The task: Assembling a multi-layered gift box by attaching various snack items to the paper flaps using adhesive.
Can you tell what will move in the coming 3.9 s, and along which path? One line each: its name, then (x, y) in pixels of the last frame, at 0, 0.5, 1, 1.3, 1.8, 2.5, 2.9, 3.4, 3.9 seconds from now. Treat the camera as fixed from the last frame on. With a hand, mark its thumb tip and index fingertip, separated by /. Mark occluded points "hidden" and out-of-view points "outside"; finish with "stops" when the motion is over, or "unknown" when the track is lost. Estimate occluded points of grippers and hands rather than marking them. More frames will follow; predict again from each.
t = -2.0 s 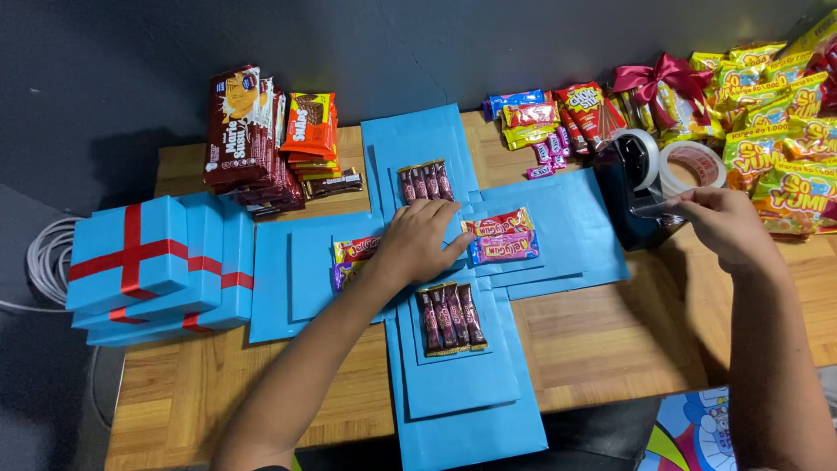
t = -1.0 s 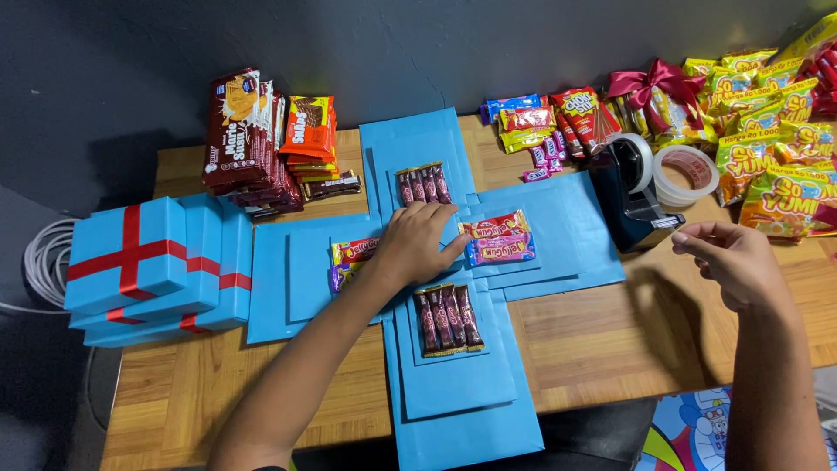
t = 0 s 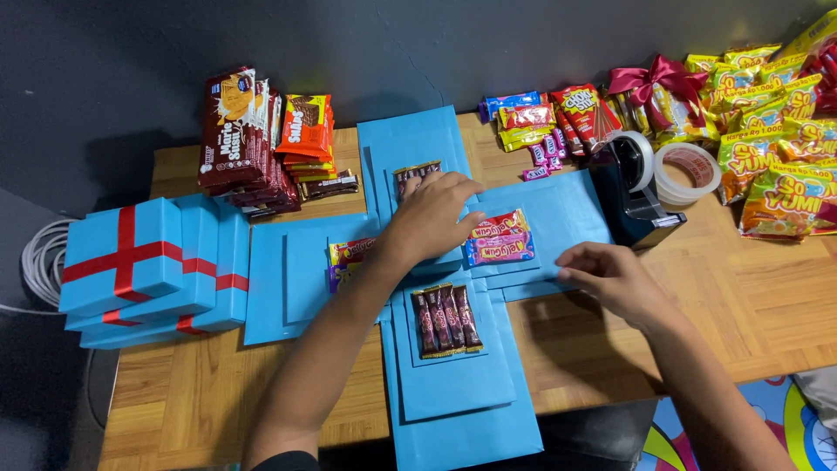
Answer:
strip of clear tape: (552, 273) (506, 263) (503, 265) (503, 266) (503, 270) (508, 266) (512, 268) hidden hidden
left hand: (481, 214)/(483, 188) (493, 232)/(489, 215) (509, 246)/(486, 218) (503, 250)/(489, 219) (497, 273)/(505, 213) (498, 277)/(510, 209) stops
right hand: (553, 278)/(552, 264) (509, 266)/(526, 242) (505, 267)/(525, 245) (504, 269)/(525, 249) (500, 272)/(519, 256) (512, 266)/(516, 264) (517, 272)/(520, 267) (509, 279)/(513, 277) (510, 276)/(514, 276)

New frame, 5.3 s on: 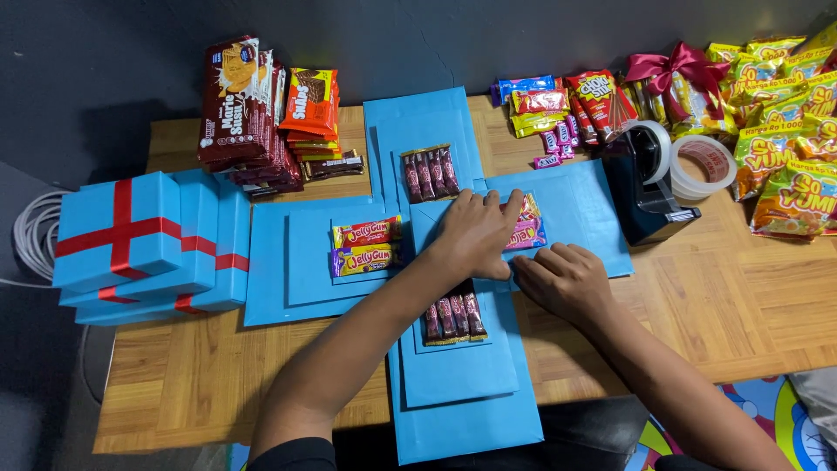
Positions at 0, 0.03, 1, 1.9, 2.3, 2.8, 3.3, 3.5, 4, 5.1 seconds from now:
left hand: (506, 265)/(517, 192) (506, 265)/(517, 192) (507, 265)/(517, 196) (504, 266)/(517, 195) (506, 262)/(521, 191) (503, 263)/(515, 195) (401, 215)/(409, 176) (391, 259)/(381, 214) (396, 265)/(376, 216) (328, 218)/(308, 254)
right hand: (516, 265)/(521, 264) (516, 265)/(522, 264) (519, 272)/(527, 274) (518, 255)/(534, 262) (521, 256)/(533, 257) (538, 253)/(552, 228) (493, 237)/(490, 197) (486, 258)/(491, 202) (496, 233)/(497, 180) (534, 209)/(531, 166)

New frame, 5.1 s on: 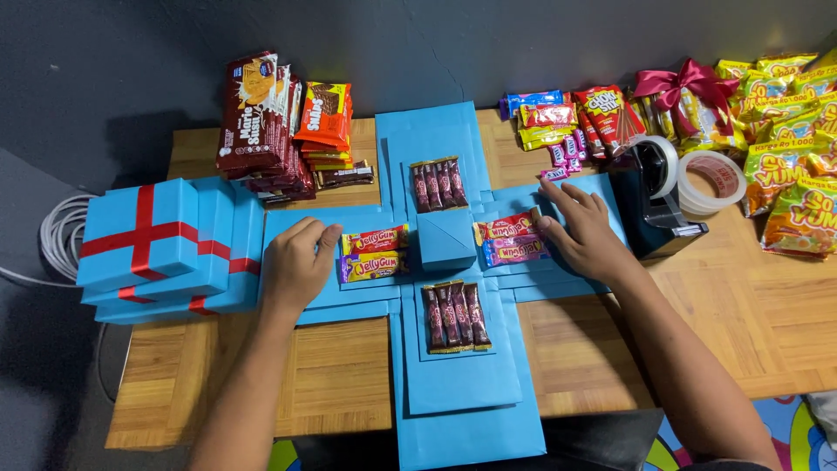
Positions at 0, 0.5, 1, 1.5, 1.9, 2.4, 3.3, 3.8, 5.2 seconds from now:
left hand: (340, 226)/(321, 260) (331, 246)/(344, 225) (336, 244)/(337, 213) (346, 243)/(339, 214) (351, 245)/(338, 214) (354, 245)/(340, 214) (87, 214)/(93, 189) (193, 254)/(64, 234) (188, 262)/(60, 274)
right hand: (543, 221)/(541, 179) (554, 191)/(540, 183) (486, 181)/(474, 153) (476, 182)/(466, 138) (477, 186)/(475, 146) (483, 193)/(477, 179) (491, 190)/(487, 174) stops

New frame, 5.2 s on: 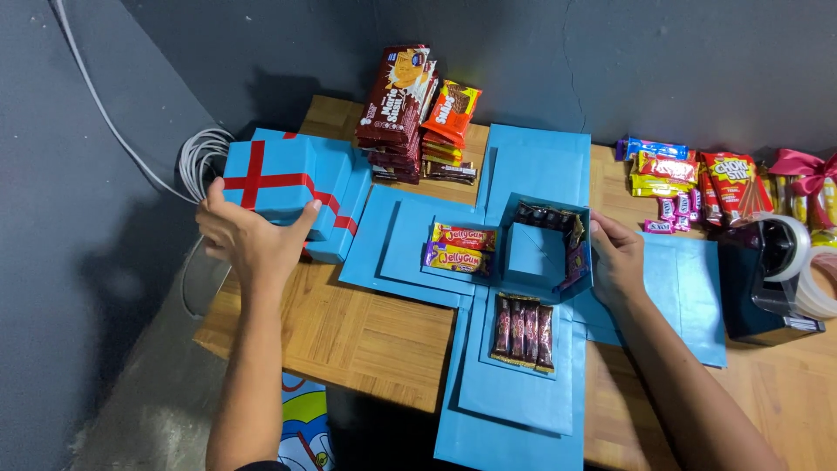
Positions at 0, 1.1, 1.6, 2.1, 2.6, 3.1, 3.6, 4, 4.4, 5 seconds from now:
small blue lid with red ribbon: (268, 179) (272, 182) (268, 187) (274, 184) (370, 142) (540, 198) (549, 213) stops
left hand: (312, 205)/(221, 183) (262, 244)/(214, 145) (247, 237)/(236, 140) (252, 230)/(244, 137) (344, 203)/(332, 89) (529, 245)/(523, 157) (543, 220)/(536, 184) (539, 205)/(526, 188) (527, 177)/(513, 167) (431, 233)/(450, 203)
right hand: (591, 223)/(589, 207) (591, 225)/(585, 210) (592, 225)/(584, 211) (591, 226)/(584, 211) (585, 226)/(579, 211) (591, 224)/(589, 205) (593, 221)/(590, 216) (647, 253)/(593, 197) (621, 225)/(584, 195) (620, 219)/(583, 197)

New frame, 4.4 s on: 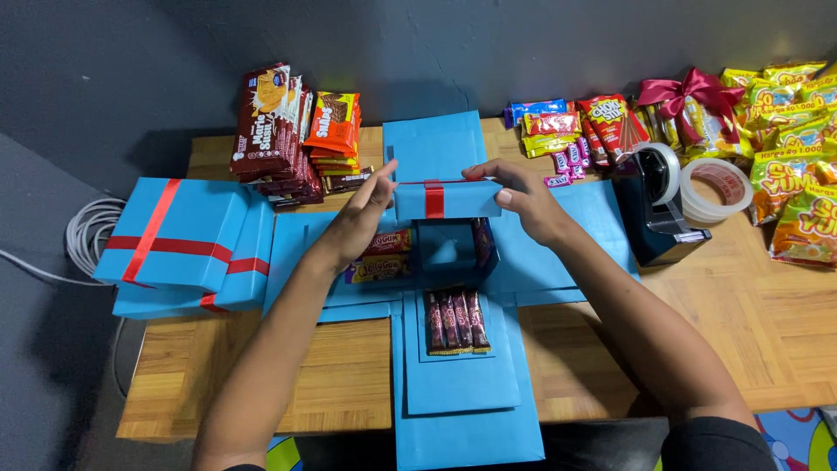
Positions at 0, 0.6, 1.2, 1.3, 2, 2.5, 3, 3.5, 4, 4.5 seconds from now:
small blue lid with red ribbon: (449, 198) (446, 196) (451, 171) (450, 169) (445, 191) (445, 205) stops
left hand: (387, 176)/(392, 164) (334, 251)/(348, 215) (383, 216)/(388, 198) (389, 216)/(393, 199) (396, 217)/(388, 181) (393, 231)/(407, 173) (390, 315)/(364, 236) (433, 376)/(401, 344) (421, 351)/(422, 322) (429, 346)/(447, 336)
right hand: (496, 195)/(466, 173) (494, 190)/(464, 176) (506, 168)/(474, 171) (505, 165)/(476, 175) (498, 181)/(467, 169) (495, 210)/(463, 178) (491, 215)/(463, 180) stops

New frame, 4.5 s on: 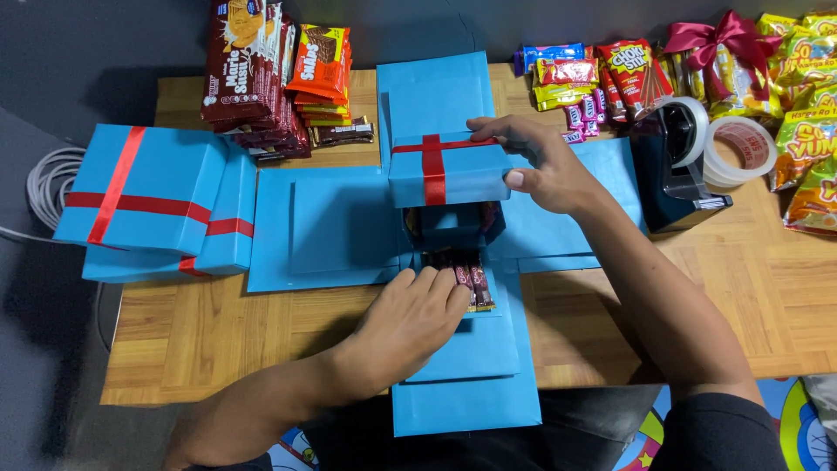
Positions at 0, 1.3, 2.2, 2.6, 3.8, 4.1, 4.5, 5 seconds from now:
small blue lid with red ribbon: (449, 167) (450, 181) stops
left hand: (428, 315)/(448, 306) (423, 251)/(404, 137) (413, 267)/(413, 154) (414, 260)/(412, 156) (398, 140)/(403, 154) (413, 144)/(410, 177) (421, 142)/(419, 182) (440, 176)/(421, 130)
right hand: (505, 182)/(473, 136) (504, 223)/(468, 156) (505, 238)/(465, 165) (503, 238)/(462, 163) (504, 160)/(490, 101) (484, 126)/(468, 148) (480, 126)/(468, 153) (457, 171)/(462, 118)

